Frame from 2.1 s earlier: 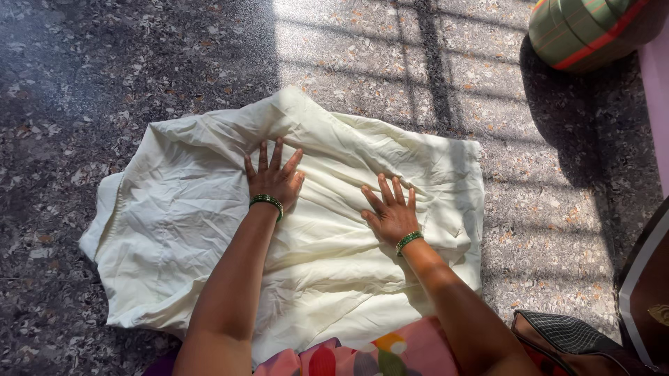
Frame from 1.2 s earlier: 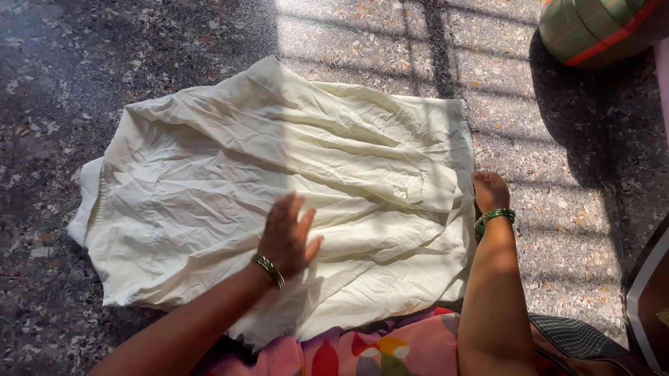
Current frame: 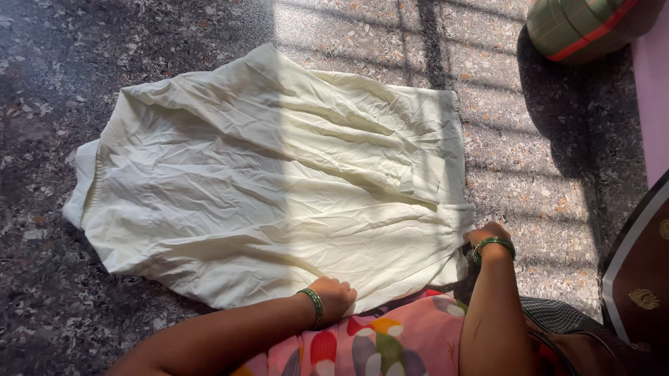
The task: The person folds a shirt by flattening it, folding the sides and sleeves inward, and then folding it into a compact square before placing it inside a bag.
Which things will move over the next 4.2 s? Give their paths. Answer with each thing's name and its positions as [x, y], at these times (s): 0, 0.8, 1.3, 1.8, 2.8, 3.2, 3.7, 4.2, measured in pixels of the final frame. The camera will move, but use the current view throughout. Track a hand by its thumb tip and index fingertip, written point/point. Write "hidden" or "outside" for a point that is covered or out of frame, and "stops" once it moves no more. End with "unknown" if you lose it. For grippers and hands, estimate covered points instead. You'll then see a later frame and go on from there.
pale cream shirt: [282, 186] [280, 185] [278, 182] [279, 187] [277, 190] [278, 195] [278, 200] [277, 203]
left hand: [345, 306]/[343, 300] [185, 102]/[164, 113] [161, 106]/[157, 117] [149, 108]/[158, 115] [189, 138]/[152, 113] [135, 182]/[117, 168] [103, 242]/[61, 217] [97, 291]/[91, 237]
right hand: [467, 238]/[481, 237] [420, 182]/[443, 173] [443, 179]/[454, 166] [437, 198]/[437, 166] [448, 179]/[450, 167] [402, 185]/[409, 169] [380, 193]/[385, 171] [444, 257]/[443, 239]

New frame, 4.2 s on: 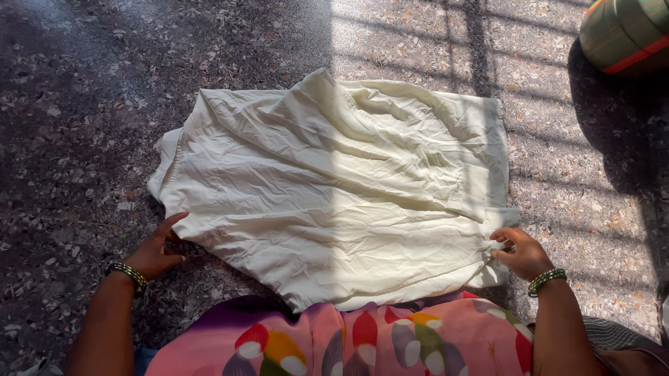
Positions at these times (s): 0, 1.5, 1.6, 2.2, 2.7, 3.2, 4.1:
pale cream shirt: [337, 193] [332, 166] [333, 166] [335, 180] [338, 178] [334, 172] [348, 195]
left hand: [186, 258]/[184, 212] [217, 158]/[208, 155] [222, 159]/[214, 153] [224, 192]/[214, 194] [300, 204]/[303, 182] [267, 108]/[260, 82] [221, 156]/[221, 157]
right hand: [494, 255]/[492, 238] [486, 200]/[492, 205] [489, 199]/[496, 204] [497, 219]/[509, 212] [450, 201]/[450, 197] [479, 138]/[496, 124] [516, 230]/[519, 223]

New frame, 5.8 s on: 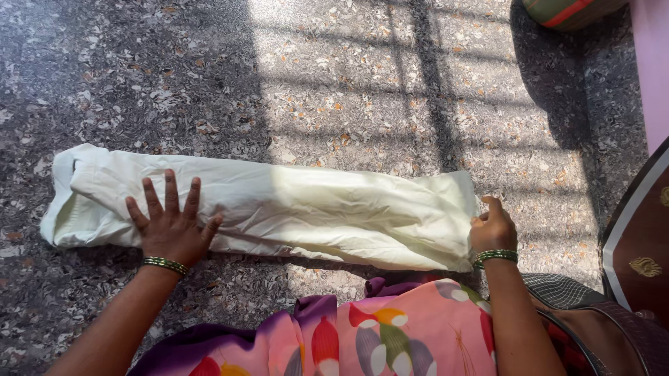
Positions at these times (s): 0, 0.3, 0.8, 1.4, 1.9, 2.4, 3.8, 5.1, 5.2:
pale cream shirt: [267, 209] [269, 207] [274, 184] [263, 194] [263, 192] [264, 190] [274, 195] stops
left hand: [218, 219]/[196, 178] [305, 243]/[302, 206] [304, 212]/[298, 178] [275, 264]/[250, 233] [234, 208]/[230, 213] [226, 208]/[222, 213] [241, 220]/[244, 229] stops
right hand: [477, 217]/[485, 205] [371, 237]/[378, 205] [378, 176]/[381, 152] [413, 218]/[419, 207] [453, 194]/[460, 202] [445, 181]/[448, 184] [458, 195]/[469, 184] [450, 169]/[458, 170] [450, 168]/[450, 176]

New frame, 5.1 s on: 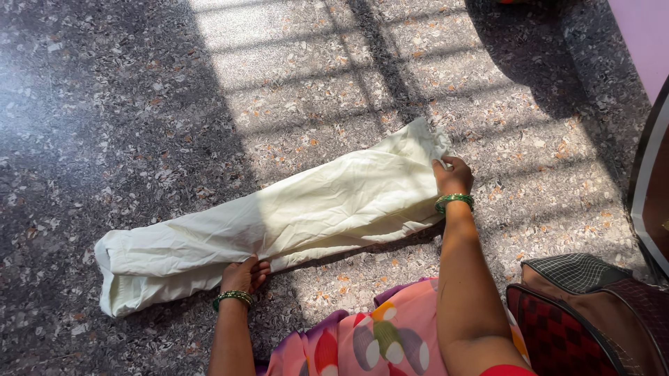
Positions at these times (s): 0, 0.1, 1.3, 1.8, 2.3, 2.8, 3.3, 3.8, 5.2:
left hand: [255, 254]/[259, 259] [253, 254]/[257, 259] [253, 252]/[258, 257] [254, 252]/[259, 257] [252, 252]/[257, 258] [252, 250]/[256, 256] [252, 250]/[255, 255] [252, 249]/[258, 254] [245, 248]/[230, 217]
right hand: [434, 162]/[444, 160] [434, 161]/[437, 168] [454, 149]/[452, 150] [449, 160]/[451, 163] [447, 160]/[450, 161] [367, 167]/[381, 141] [352, 175]/[356, 153] [212, 172]/[215, 148] [238, 220]/[238, 192]

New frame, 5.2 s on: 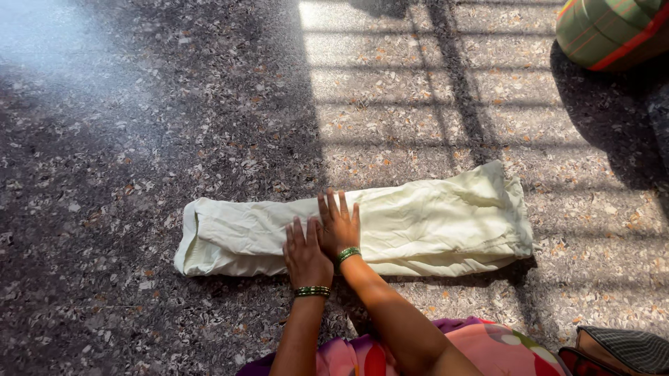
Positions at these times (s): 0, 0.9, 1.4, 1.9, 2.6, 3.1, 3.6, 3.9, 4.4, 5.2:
left hand: [316, 250]/[310, 217] [317, 261]/[297, 233] [317, 260]/[298, 233] [319, 261]/[298, 234] [328, 264]/[300, 236] [321, 261]/[299, 234] stops
right hand: [311, 223]/[318, 197] [421, 200]/[435, 181] [508, 203]/[527, 187] [468, 202]/[485, 185] [331, 269]/[332, 249] [430, 209]/[427, 188] [486, 166]/[482, 164] [442, 200]/[447, 177] [468, 184]/[465, 183] [471, 167]/[479, 157]

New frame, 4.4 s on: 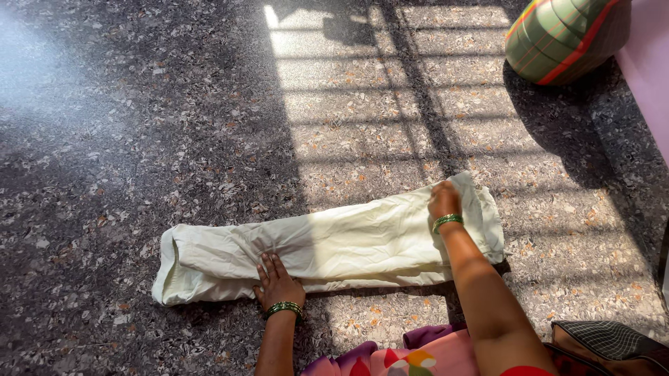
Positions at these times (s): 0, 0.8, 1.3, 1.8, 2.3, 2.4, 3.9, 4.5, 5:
left hand: [296, 278]/[271, 254] [295, 280]/[271, 255] [299, 280]/[277, 254] [298, 278]/[276, 252] [316, 273]/[299, 245] [311, 273]/[301, 249] [328, 291]/[317, 259] stops
right hand: [433, 193]/[431, 193] [435, 177]/[441, 167] [371, 234]/[371, 213] [460, 232]/[473, 219] [457, 230]/[476, 215] [458, 235]/[475, 222] [481, 246]/[505, 239] [426, 228]/[438, 209] [384, 188]/[396, 157]

